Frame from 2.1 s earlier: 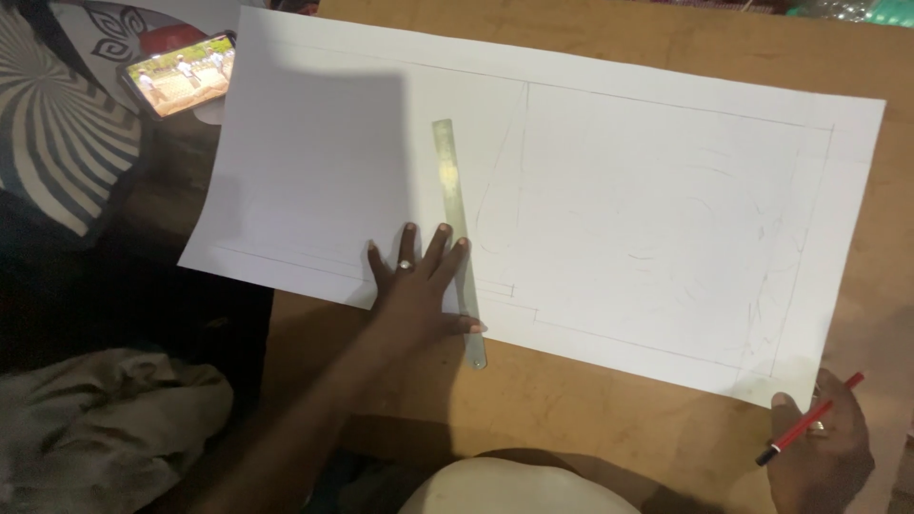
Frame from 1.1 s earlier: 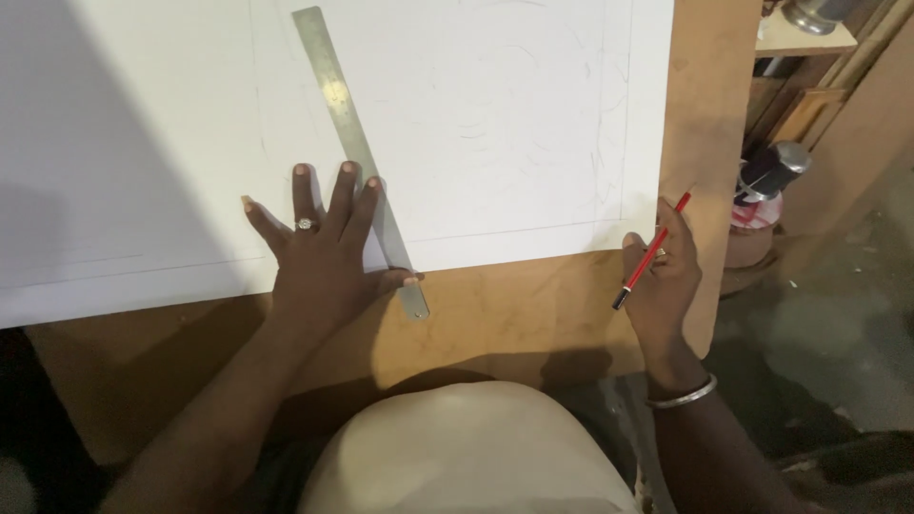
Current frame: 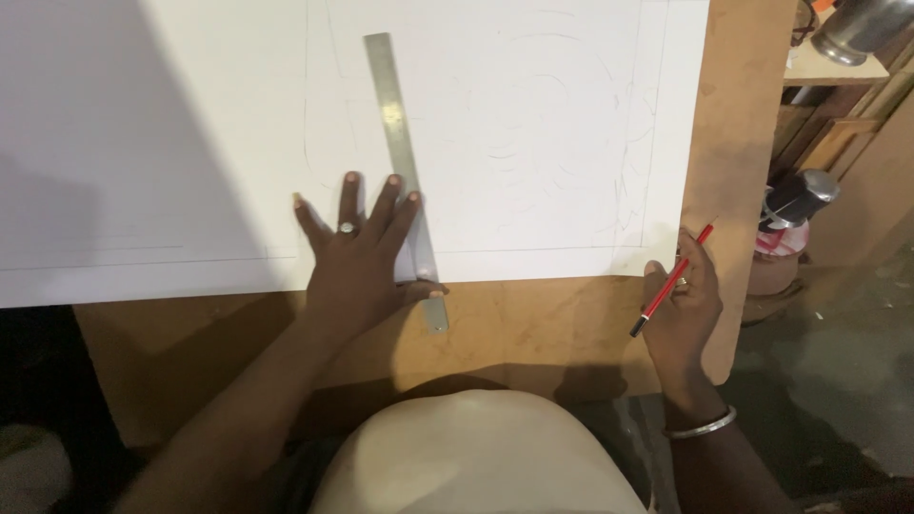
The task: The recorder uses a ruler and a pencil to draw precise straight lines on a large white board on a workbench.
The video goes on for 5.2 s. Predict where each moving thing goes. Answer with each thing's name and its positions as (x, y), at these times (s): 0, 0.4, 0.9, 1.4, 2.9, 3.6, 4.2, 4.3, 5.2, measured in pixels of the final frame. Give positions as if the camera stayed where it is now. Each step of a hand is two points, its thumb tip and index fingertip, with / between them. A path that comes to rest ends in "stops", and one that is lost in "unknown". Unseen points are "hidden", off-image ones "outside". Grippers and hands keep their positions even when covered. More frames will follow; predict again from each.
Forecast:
steel ruler: (408, 186) (441, 178) (443, 176) (448, 174) (448, 176) (448, 178) (422, 186) (411, 185) (467, 196)
red pencil: (671, 281) (673, 253) (566, 333) (517, 323) (502, 326) (501, 318) (641, 297) (673, 276) (659, 288)
left hand: (439, 300)/(411, 198) (462, 297)/(443, 191) (466, 292)/(448, 189) (462, 296)/(449, 189) (462, 298)/(450, 190) (459, 296)/(450, 190) (446, 301)/(427, 193) (437, 299)/(414, 196) (488, 300)/(468, 197)
right hand: (653, 266)/(680, 234) (660, 246)/(683, 214) (543, 309)/(537, 278) (493, 305)/(493, 278) (482, 313)/(482, 282) (479, 303)/(480, 273) (626, 269)/(639, 242) (656, 255)/(684, 229) (647, 272)/(671, 244)

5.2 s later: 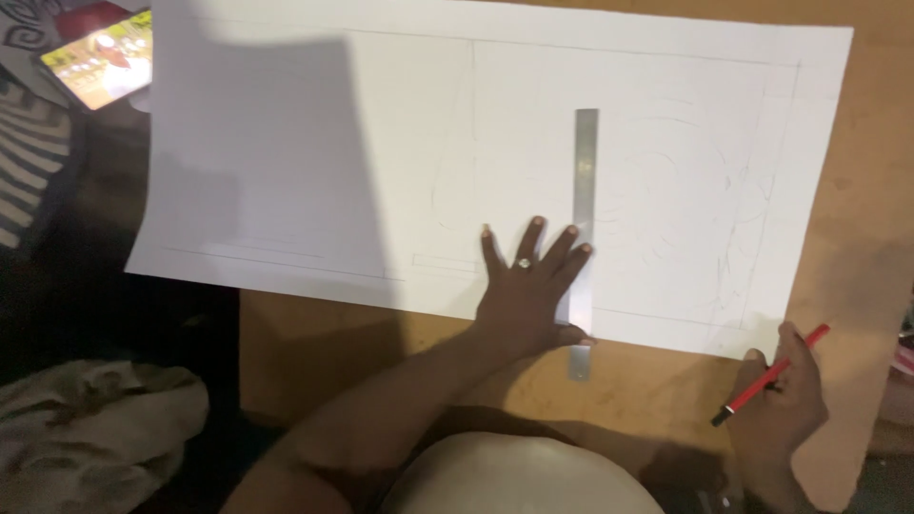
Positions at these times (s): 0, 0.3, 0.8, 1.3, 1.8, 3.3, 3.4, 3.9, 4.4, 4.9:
steel ruler: (583, 246) (634, 245) (665, 247) (669, 246) (675, 245) (678, 250) (675, 251) (677, 254) (640, 247) (657, 245)
red pencil: (771, 374) (767, 375) (764, 372) (767, 374) (770, 374) (707, 397) (711, 403) (730, 413) (722, 408) (705, 405)
left hand: (587, 346)/(584, 247) (636, 356)/(636, 258) (657, 360)/(668, 259) (661, 361)/(671, 260) (662, 364)/(675, 262) (660, 367)/(678, 264) (658, 366)/(678, 265) (661, 368)/(679, 266) (631, 359)/(641, 259) (641, 362)/(655, 258)
right hand: (758, 354)/(791, 331) (755, 355)/(782, 332) (744, 354)/(776, 333) (748, 355)/(777, 335) (747, 355)/(780, 332) (689, 364)/(696, 339) (692, 370)/(696, 344) (712, 375)/(714, 352) (705, 377)/(708, 353) (681, 370)/(685, 353)

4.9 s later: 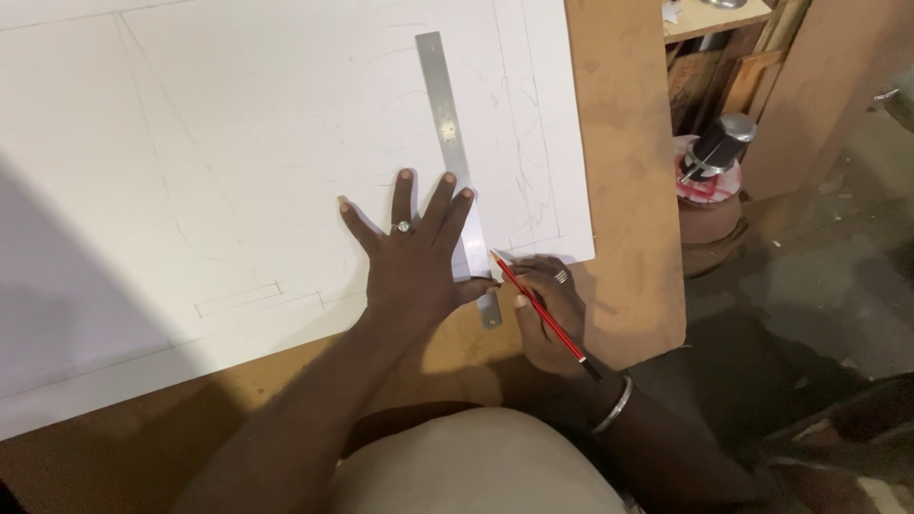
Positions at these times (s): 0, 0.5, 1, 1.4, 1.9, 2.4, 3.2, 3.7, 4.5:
steel ruler: (460, 181) (457, 181) (457, 181) (457, 180) (456, 183) (390, 188) (388, 190) stops
red pencil: (546, 316) (538, 307) (533, 306) (531, 307) (547, 309) (519, 336) (479, 321) (469, 319) (474, 307)
left hand: (487, 298)/(463, 194) (489, 296)/(460, 195) (488, 297)/(460, 196) (487, 297)/(460, 194) (486, 296)/(459, 194) (424, 305)/(393, 202) (420, 309)/(392, 205) stops
right hand: (518, 292)/(516, 276) (514, 283)/(513, 268) (509, 286)/(508, 263) (507, 286)/(504, 263) (521, 286)/(516, 267) (496, 316)/(491, 298) (454, 312)/(451, 285) (447, 311)/(443, 281) (452, 293)/(443, 270)

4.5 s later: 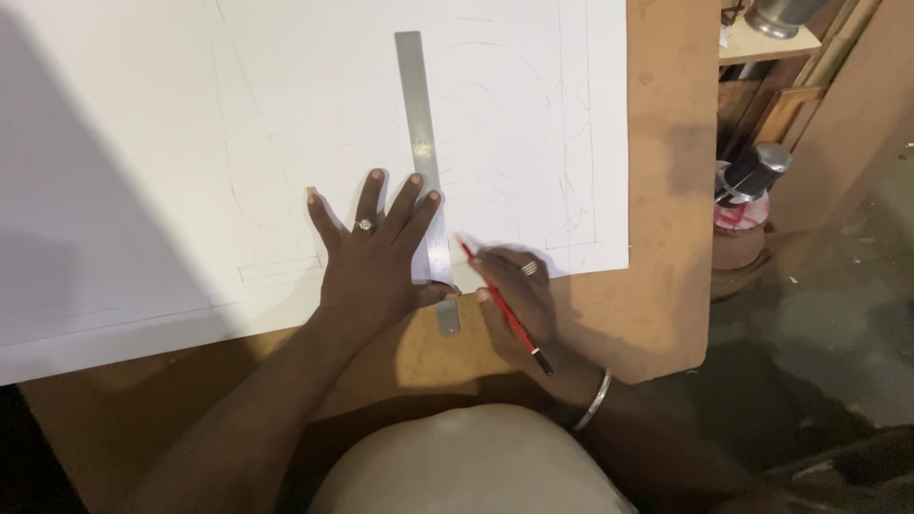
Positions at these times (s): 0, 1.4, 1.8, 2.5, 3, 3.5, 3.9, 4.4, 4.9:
large white paper sheet: (303, 146) (474, 133) (506, 120) (528, 177) (518, 155) (495, 158) (472, 179) (461, 234) (461, 234)
steel ruler: (428, 186) (423, 253) (438, 216) (359, 176) (328, 113) (307, 60) (332, 193) (370, 227) (370, 219)
red pencil: (504, 306) hidden hidden (675, 381) (665, 367) (550, 377) (526, 358) (516, 343) (461, 326)
left hand: (447, 303)/(430, 197) (391, 354)/(425, 253) (396, 323)/(436, 219) (420, 282)/(365, 184) (388, 231)/(328, 111) (367, 186)/(300, 50) (388, 303)/(334, 199) (412, 338)/(374, 241) (417, 330)/(374, 232)
right hand: (483, 289)/(477, 265) (691, 262)/(705, 242) (658, 311)/(664, 287) (656, 364)/(662, 365) (647, 358)/(647, 347) (542, 382)/(531, 374) (522, 368)/(505, 356) (501, 368)/(490, 334) (437, 355)/(441, 307)

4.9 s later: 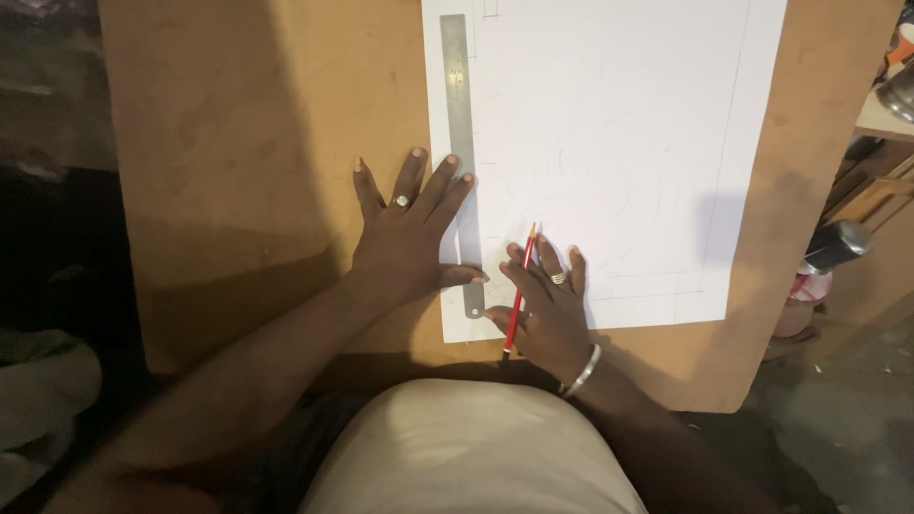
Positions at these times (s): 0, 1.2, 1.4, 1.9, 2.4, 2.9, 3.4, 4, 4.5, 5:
red pencil: (518, 294) (516, 292) (516, 291) (515, 292) (516, 292) (516, 293) (516, 292) (530, 317) (533, 334) (520, 316)
right hand: (488, 315)/(505, 270) (480, 311)/(507, 263) (480, 312)/(508, 263) (478, 312)/(509, 261) (479, 313)/(509, 263) (481, 312)/(510, 262) (480, 314)/(510, 263) (497, 311)/(509, 276) (512, 320)/(508, 295) (498, 298)/(495, 268)

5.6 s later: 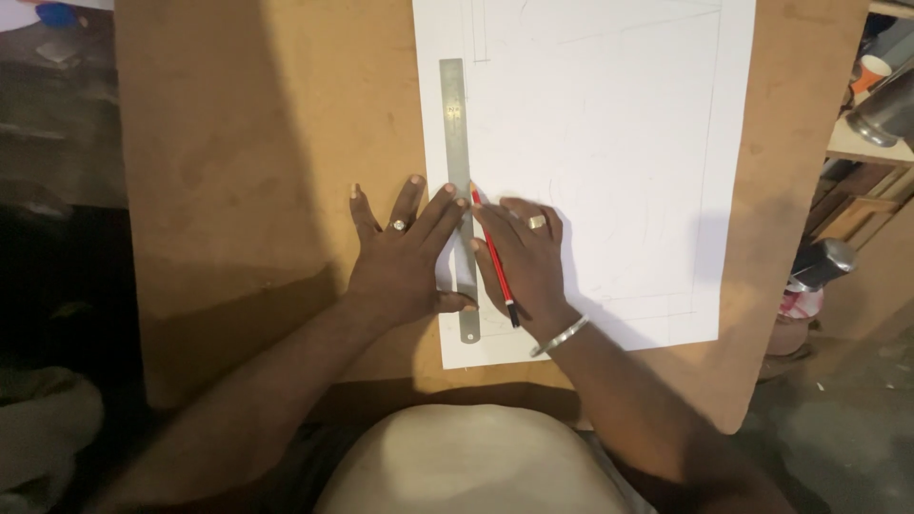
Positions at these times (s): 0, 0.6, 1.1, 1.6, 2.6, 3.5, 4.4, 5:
red pencil: (494, 256) (514, 293) (545, 344) (538, 344) (544, 341) (544, 343) (516, 316) (516, 317)
right hand: (476, 246)/(477, 209) (491, 276)/(486, 246) (521, 327)/(519, 305) (514, 331)/(517, 305) (519, 330)/(524, 305) (518, 330)/(523, 305) (487, 330)/(508, 286) (487, 329)/(509, 287)

